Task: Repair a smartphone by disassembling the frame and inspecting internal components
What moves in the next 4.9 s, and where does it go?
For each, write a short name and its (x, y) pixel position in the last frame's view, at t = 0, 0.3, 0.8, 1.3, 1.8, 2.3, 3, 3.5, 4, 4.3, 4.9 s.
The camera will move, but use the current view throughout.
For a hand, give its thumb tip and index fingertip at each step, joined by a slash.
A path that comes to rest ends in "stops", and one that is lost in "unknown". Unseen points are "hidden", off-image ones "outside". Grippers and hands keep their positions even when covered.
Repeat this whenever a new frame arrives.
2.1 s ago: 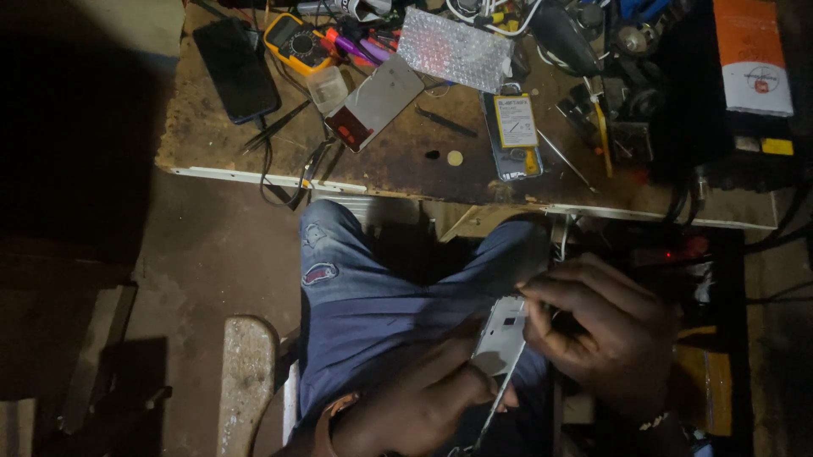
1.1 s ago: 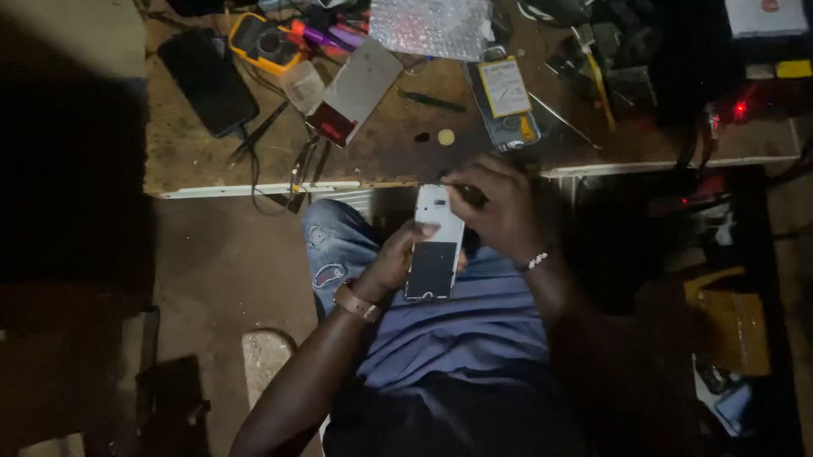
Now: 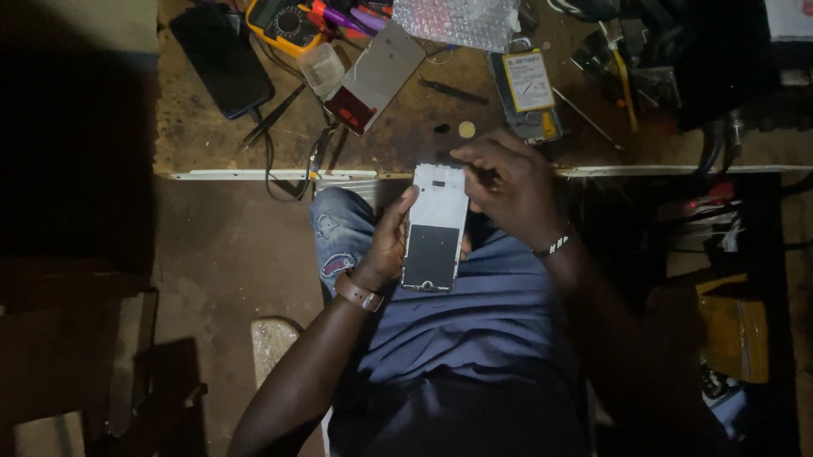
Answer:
white and black smartphone frame: (434, 227) (434, 229) (438, 231) (409, 206) (434, 187) (413, 178) (455, 176) (466, 190) (459, 180) (449, 177) (446, 177)
green-handled screwdriver: hidden hidden hidden hidden hidden (524, 190) (489, 240) (480, 244) (467, 180) (454, 156) (458, 164)
left hand: (416, 214)/(426, 195) (407, 182)/(470, 204) (414, 200)/(467, 219) (366, 171)/(444, 164) (391, 153)/(456, 154) (369, 152)/(432, 140) (414, 173)/(459, 179) (423, 189)/(448, 196) (426, 186)/(467, 190) (418, 177)/(453, 161) (417, 178)/(443, 181)
right hand: (464, 169)/(457, 153) (489, 154)/(487, 145) (481, 175)/(472, 183) (441, 232)/(433, 241) (459, 193)/(446, 206) (493, 199)/(492, 192) (453, 230)/(462, 224) (451, 226)/(453, 224) (438, 191)/(444, 192) (422, 173)/(437, 179) (437, 175)/(439, 177)

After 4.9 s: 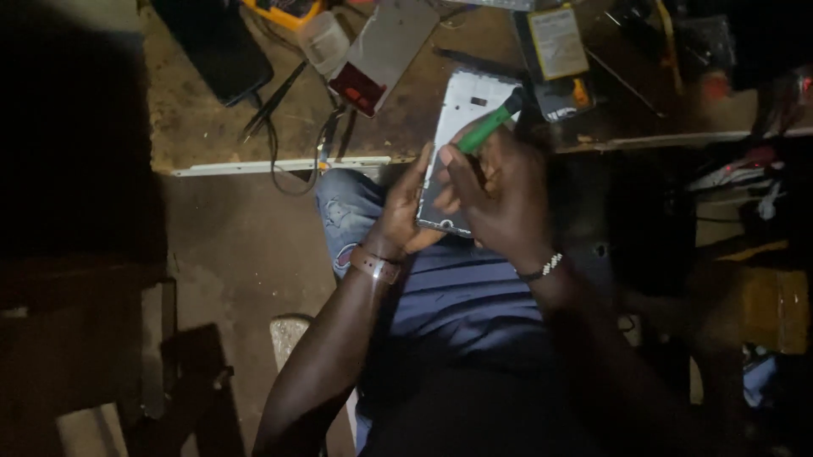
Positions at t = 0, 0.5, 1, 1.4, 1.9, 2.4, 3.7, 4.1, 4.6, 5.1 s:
white and black smartphone frame: (465, 147) (469, 145) (470, 145) (471, 143) (469, 144) (470, 148) (475, 142) (474, 151) (473, 150) (494, 140)
green-handled screwdriver: (480, 133) (490, 135) (487, 136) (489, 140) (475, 146) (473, 162) (511, 145) (502, 153) (634, 154) (529, 194)
left hand: (433, 149)/(462, 152) (428, 147)/(462, 164) (431, 152)/(460, 156) (434, 160)/(465, 154) (430, 142)/(471, 147) (434, 157)/(474, 144) (442, 149)/(480, 161) (436, 156)/(475, 161) (440, 139)/(503, 145) (449, 150)/(465, 149)
right hand: (457, 147)/(458, 149) (458, 146)/(458, 151) (454, 149)/(456, 151) (458, 148)/(461, 152) (444, 162)/(444, 167) (448, 176)/(450, 177) (470, 152)/(464, 157) (465, 154)/(467, 158) (606, 148)/(579, 144) (499, 176)/(505, 192)

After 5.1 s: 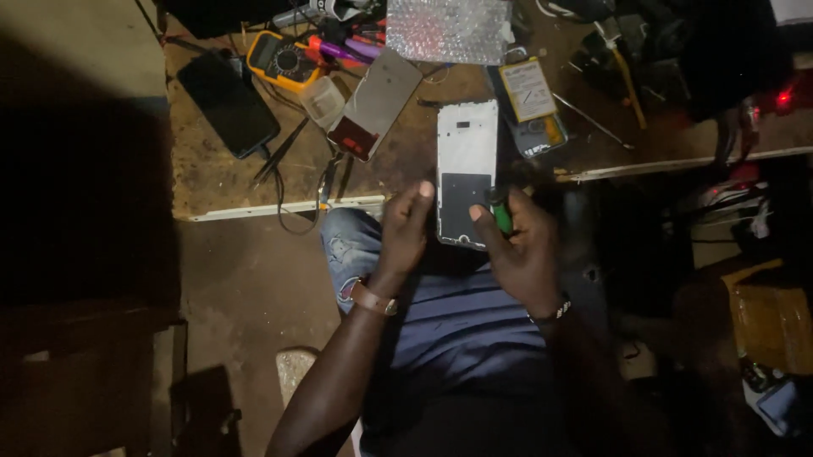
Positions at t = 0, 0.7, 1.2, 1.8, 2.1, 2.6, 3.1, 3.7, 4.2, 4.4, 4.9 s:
white and black smartphone frame: (466, 174) (481, 166) (489, 166) (457, 178) (475, 170) (487, 164) (453, 180) (484, 169) (481, 168) (472, 171) (464, 176)
green-handled screwdriver: (503, 218) (508, 219) (503, 221) (470, 233) (491, 223) (503, 212) (468, 233) (505, 220) (494, 219) (485, 223) (477, 231)
left hand: (432, 185)/(447, 183) (450, 203)/(459, 196) (451, 198)/(470, 187) (431, 191)/(437, 222) (448, 190)/(452, 216) (451, 199)/(463, 187) (430, 187)/(440, 212) (454, 200)/(462, 204) (449, 198)/(461, 197) (442, 198)/(454, 207) (438, 185)/(442, 218)
right hand: (474, 205)/(482, 218) (496, 197)/(492, 210) (495, 205)/(491, 210) (467, 213)/(468, 210) (484, 211)/(491, 209) (496, 201)/(495, 201) (465, 218)/(469, 219) (496, 208)/(496, 208) (489, 207)/(494, 209) (483, 214)/(484, 213) (477, 216)/(476, 214)

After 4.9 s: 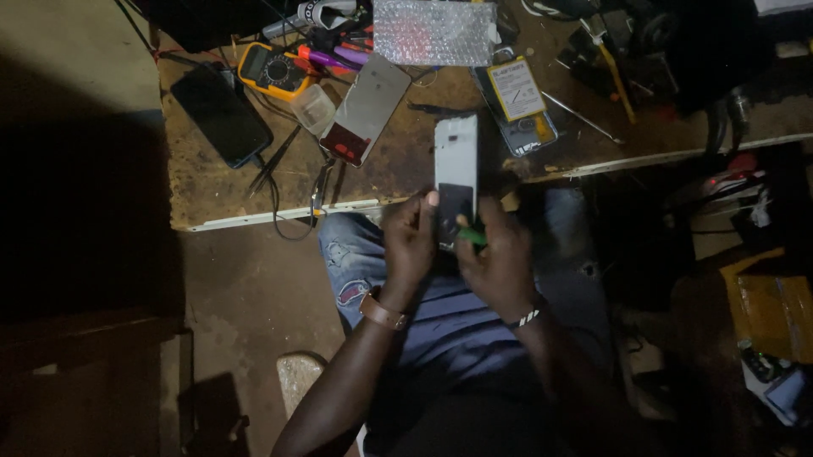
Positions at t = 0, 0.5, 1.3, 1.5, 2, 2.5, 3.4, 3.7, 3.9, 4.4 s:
white and black smartphone frame: (456, 183) (482, 170) (451, 185) (469, 176) (480, 173) (463, 185) (479, 172) stops
green-handled screwdriver: (471, 236) (508, 218) (472, 238) (493, 225) (492, 226) (480, 235) (502, 227) stops
left hand: (432, 192)/(438, 225) (456, 216)/(461, 208) (415, 193)/(432, 225) (439, 213)/(449, 215) (449, 207)/(461, 209) (428, 199)/(441, 227) (446, 206)/(464, 205) (457, 211)/(469, 203) (456, 215)/(466, 200) (443, 210)/(464, 205)
right hand: (470, 221)/(470, 220) (499, 208)/(498, 212) (464, 226)/(469, 222) (483, 221)/(485, 216) (489, 222)/(492, 216) (476, 226)/(478, 218) (491, 219)/(497, 213) (497, 216)/(501, 214) (492, 216)/(499, 214) (489, 218)/(497, 214)

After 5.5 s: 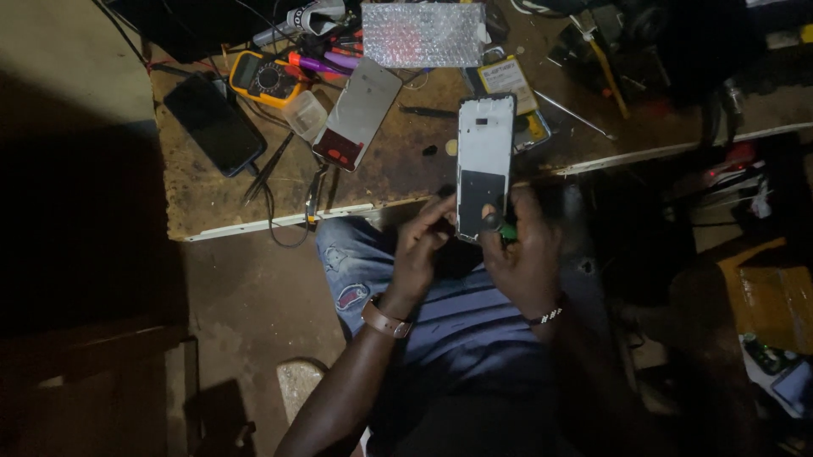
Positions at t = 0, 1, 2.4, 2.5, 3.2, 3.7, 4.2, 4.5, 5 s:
white and black smartphone frame: (485, 169) (465, 180) (494, 170) (496, 170) (510, 162) (486, 172) (492, 169) (478, 176) (475, 178)
green-handled screwdriver: (507, 231) (477, 240) (500, 236) (502, 236) (518, 230) (496, 242) (507, 240) (494, 250) (491, 251)
left hand: (448, 231)/(459, 196) (460, 229)/(451, 233) (443, 212)/(442, 223) (446, 212)/(447, 221) (440, 213)/(437, 246) (450, 212)/(454, 227) (454, 219)/(460, 217) (451, 222)/(456, 221) (450, 224)/(454, 223)
right hand: (491, 208)/(496, 207) (477, 222)/(479, 219) (487, 216)/(497, 221) (489, 216)/(500, 221) (504, 208)/(508, 218) (485, 215)/(494, 221) (491, 212)/(501, 205) (481, 218)/(487, 215) (480, 220)/(483, 217)

